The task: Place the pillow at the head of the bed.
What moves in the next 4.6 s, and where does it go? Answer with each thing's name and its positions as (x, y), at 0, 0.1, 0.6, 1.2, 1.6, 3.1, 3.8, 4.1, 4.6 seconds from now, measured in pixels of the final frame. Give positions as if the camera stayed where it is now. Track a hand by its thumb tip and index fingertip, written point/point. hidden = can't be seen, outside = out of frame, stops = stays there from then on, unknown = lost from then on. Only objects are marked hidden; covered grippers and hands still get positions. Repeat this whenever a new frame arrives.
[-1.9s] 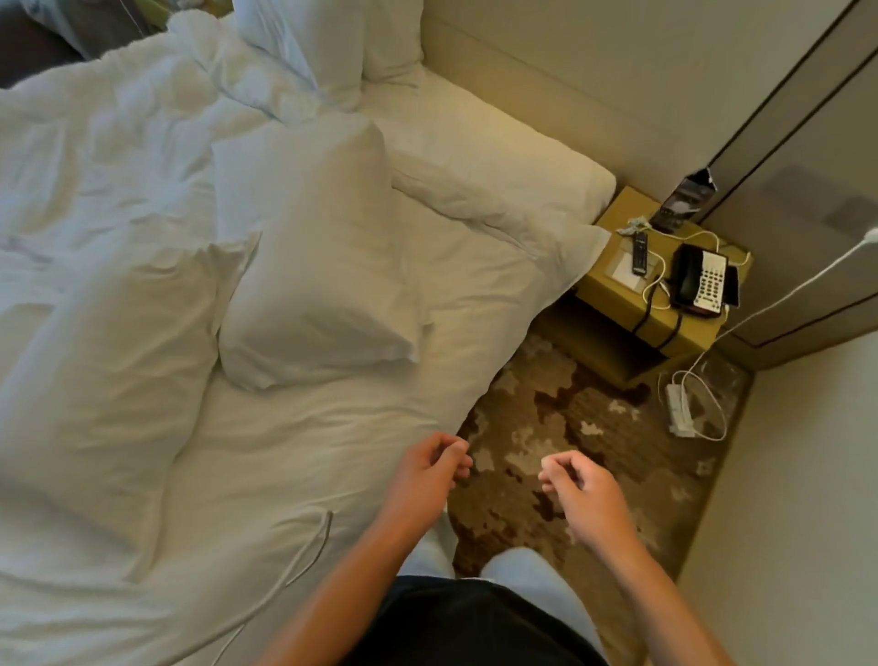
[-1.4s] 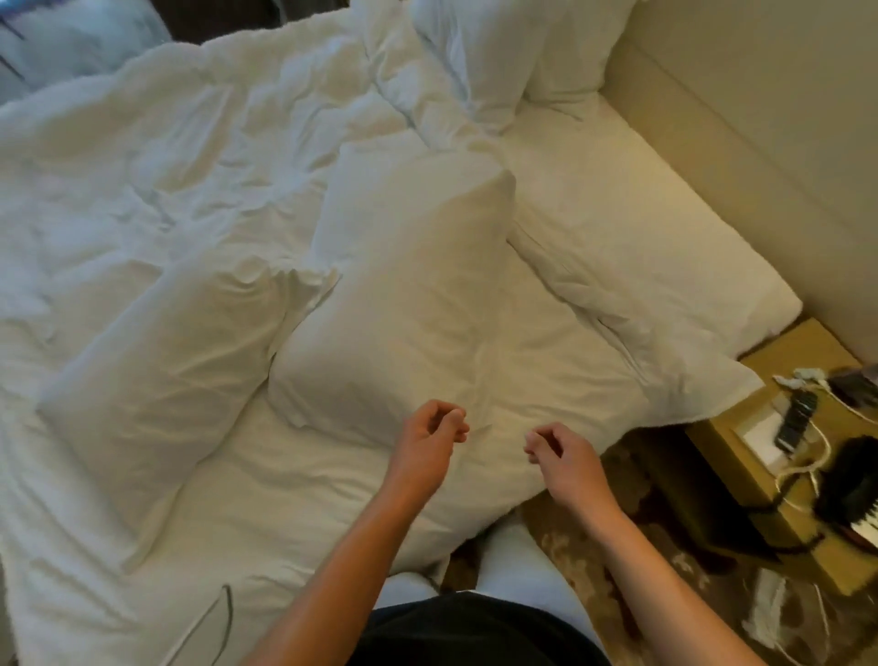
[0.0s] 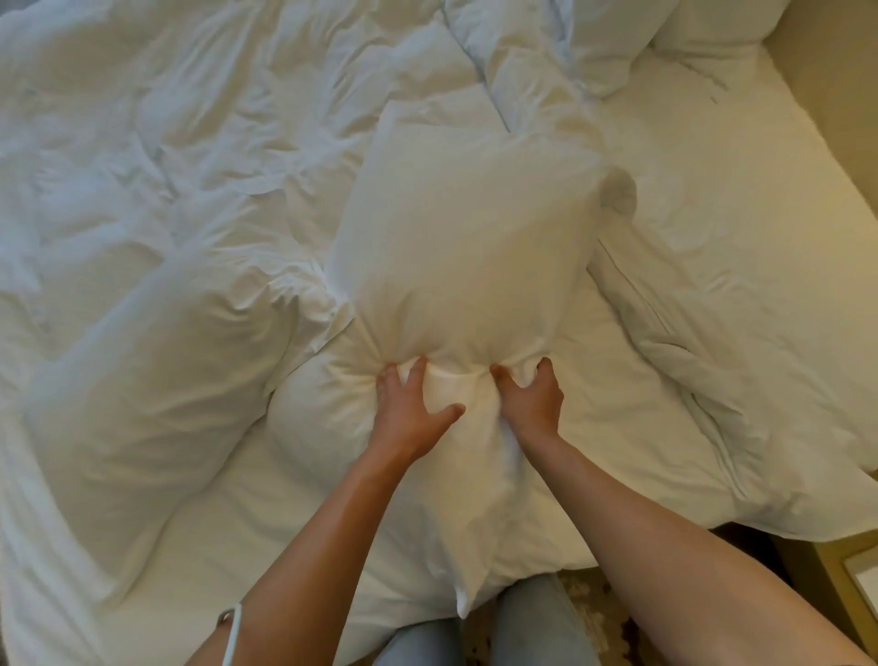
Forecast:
large white pillow: (446, 316) (452, 318) (506, 377) (732, 566) outside (698, 425) (683, 411) (689, 391) (698, 384)
left hand: (460, 404)/(418, 356) (465, 420)/(422, 361) (547, 497)/(459, 385) (825, 508)/(823, 383) outside (677, 325)/(659, 331) (583, 304)/(576, 327) (595, 224)/(595, 253) (605, 236)/(610, 273)
right hand: (495, 364)/(519, 371) (510, 367)/(523, 378) (528, 322)/(531, 320) outside outside outside outside outside outside

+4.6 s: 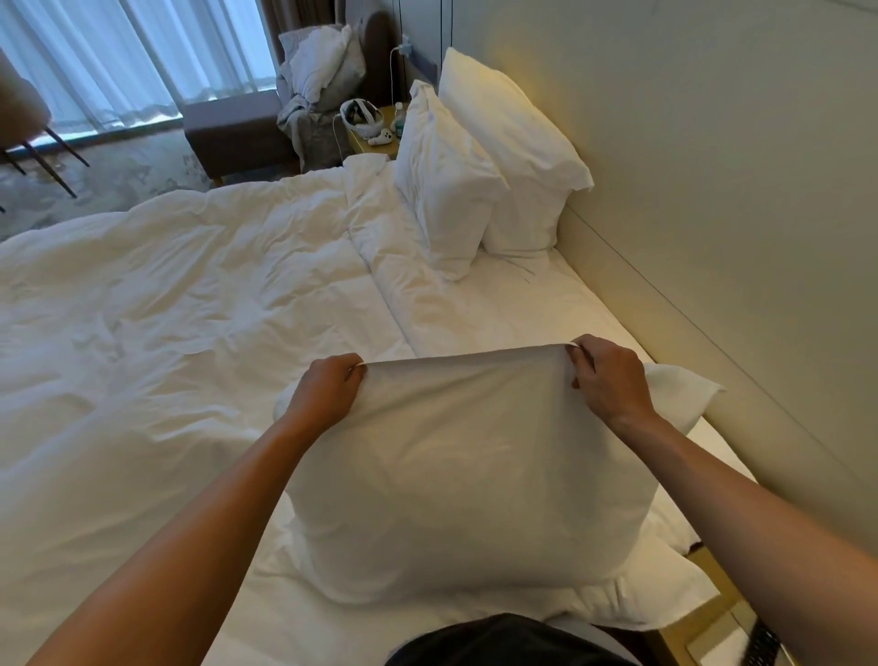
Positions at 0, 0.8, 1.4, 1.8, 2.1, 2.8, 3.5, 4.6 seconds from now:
large white pillow: (473, 467) (499, 332) (576, 394) (598, 386) (599, 389) (581, 377) (707, 316) (700, 329)
left hand: (358, 367)/(359, 388) (373, 246)/(378, 265) (480, 298)/(479, 318) (513, 315)/(512, 325) (496, 311)/(494, 328) (488, 278)/(490, 290) (624, 195)/(620, 204) (607, 267)/(608, 271)
right hand: (576, 344)/(570, 361) (656, 239)/(644, 263) (710, 336)/(699, 360) (713, 329)/(713, 355) (709, 337)/(706, 351) (716, 325)/(702, 343) (857, 295)/(840, 318) (762, 323)/(763, 339)

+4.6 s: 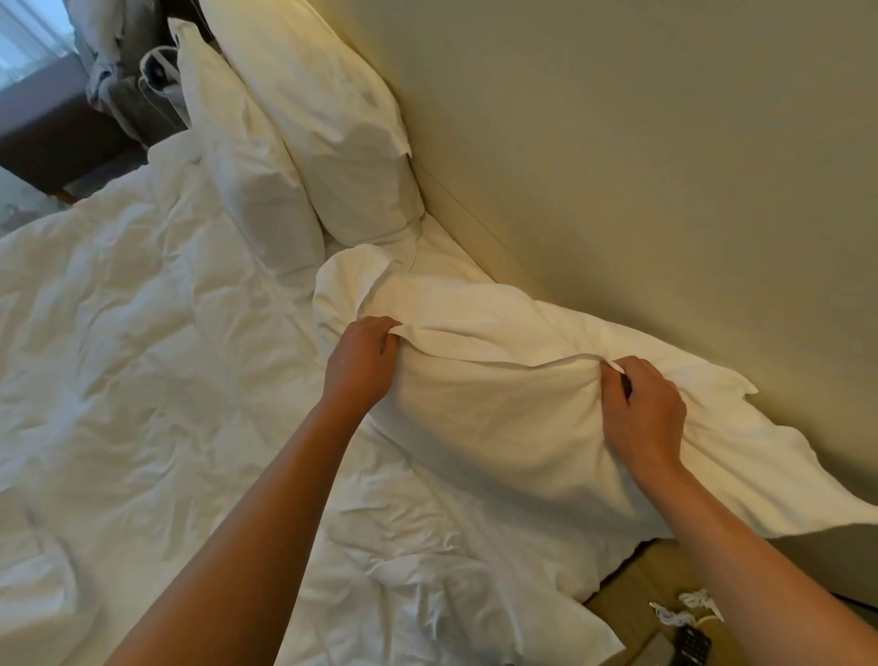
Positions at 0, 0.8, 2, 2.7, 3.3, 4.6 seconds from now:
large white pillow: (528, 398) (410, 410) (399, 330) (481, 303) (541, 318) outside
left hand: (390, 329)/(402, 325) (350, 244)/(359, 263) (356, 128)/(368, 149) (461, 304)/(447, 253) (489, 343)/(468, 293) outside
right hand: (617, 368)/(618, 395) (597, 380)/(584, 412) (566, 278)/(555, 310) (497, 378)/(520, 327) (524, 371)/(539, 326) outside

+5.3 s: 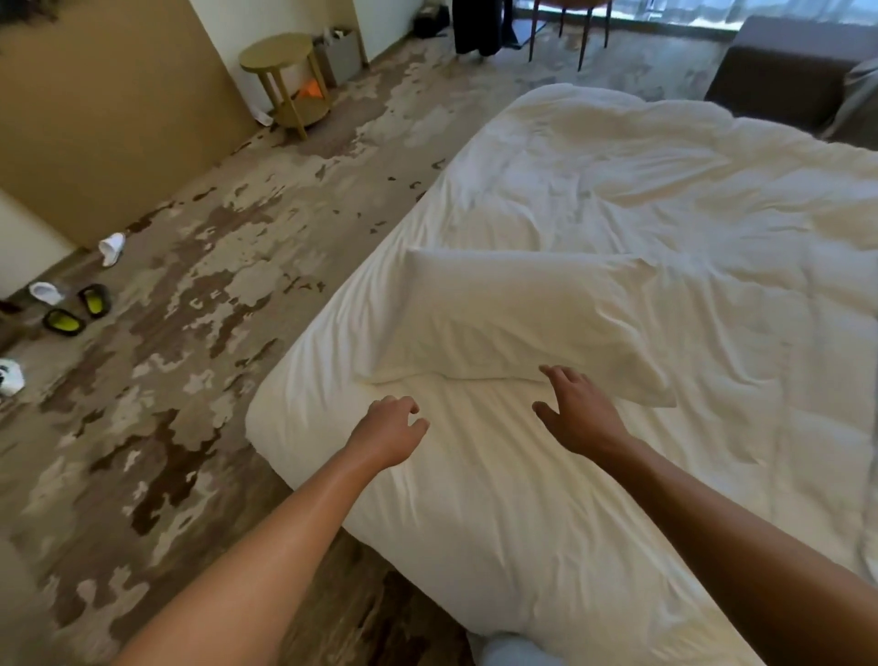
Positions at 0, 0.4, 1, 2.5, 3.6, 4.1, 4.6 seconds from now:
smaller white pillow: (519, 319) (519, 319) (506, 314) (509, 338) (509, 413) (683, 571) outside
left hand: (426, 417)/(415, 408) (450, 300)/(444, 298) (480, 251)/(472, 249) (491, 299)/(480, 293) (478, 374)/(465, 360) (706, 509)/(687, 474) outside
right hand: (536, 404)/(544, 367) (528, 314)/(539, 290) (515, 251)/(529, 248) (540, 299)/(568, 289) (577, 408)/(606, 434) outside outside

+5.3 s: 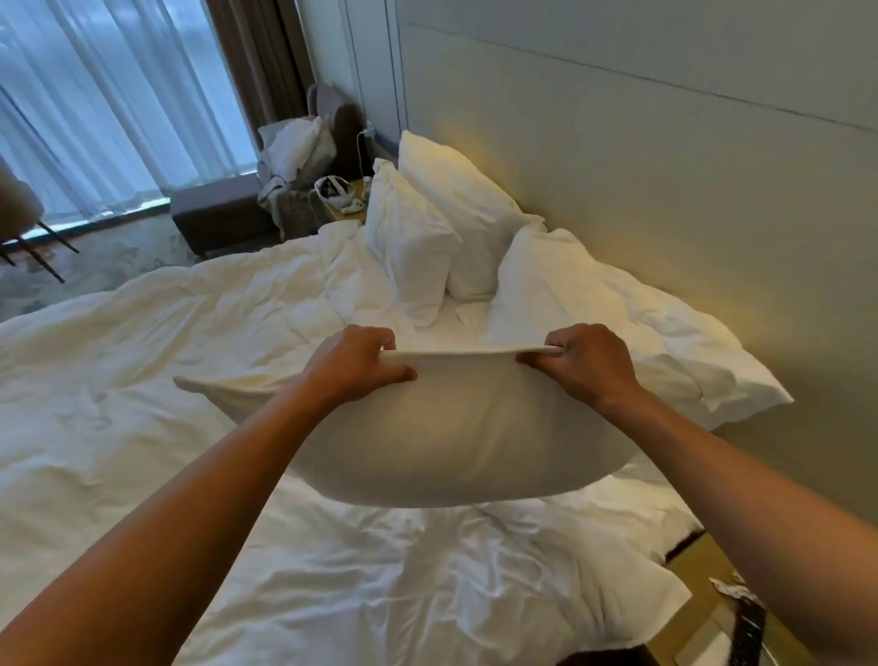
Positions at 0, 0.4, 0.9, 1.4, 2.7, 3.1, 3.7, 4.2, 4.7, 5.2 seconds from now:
smaller white pillow: (460, 426) (493, 457) (503, 504) (504, 494) (541, 402) (564, 408) (548, 367) (520, 381) (514, 385) (516, 359)
left hand: (416, 370)/(389, 356) (449, 408)/(427, 393) (436, 425)/(433, 434) (438, 414)/(429, 427) (476, 303)/(472, 310) (499, 325)/(495, 333) (506, 279)/(503, 278) (488, 374)/(475, 342) (479, 392)/(467, 364) (510, 373)/(487, 346)
right hand: (522, 353)/(556, 372) (549, 409)/(583, 430) (578, 467)/(587, 481) (596, 448)/(602, 466) (642, 386)/(638, 410) (633, 418)/(631, 435) (609, 359)/(603, 373) (521, 382)/(540, 355) (514, 369)/(524, 378) (529, 332)/(537, 324)

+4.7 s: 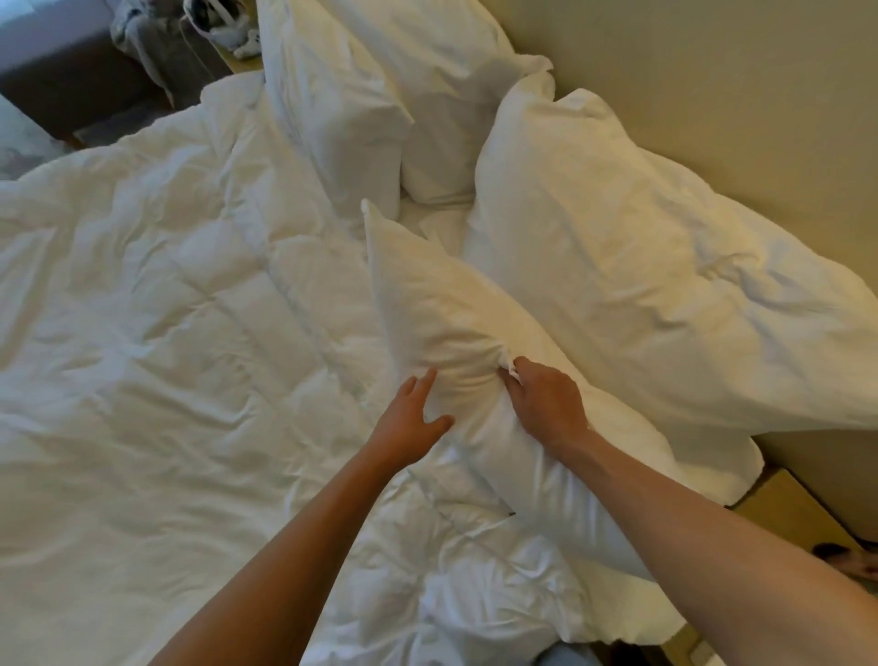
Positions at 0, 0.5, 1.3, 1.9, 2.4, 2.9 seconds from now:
smaller white pillow: (508, 398) (511, 361) (557, 335) (511, 365) (499, 359) (541, 349)
left hand: (454, 416)/(433, 363) (502, 393)/(462, 336) (581, 356)/(523, 307) (490, 428)/(447, 384) (517, 394)/(449, 331) (560, 401)/(507, 348)
right hand: (507, 371)/(522, 386) (531, 314)/(544, 293) (630, 327)/(625, 336) (529, 331)/(542, 321) (526, 308)/(521, 309) (587, 341)/(605, 345)

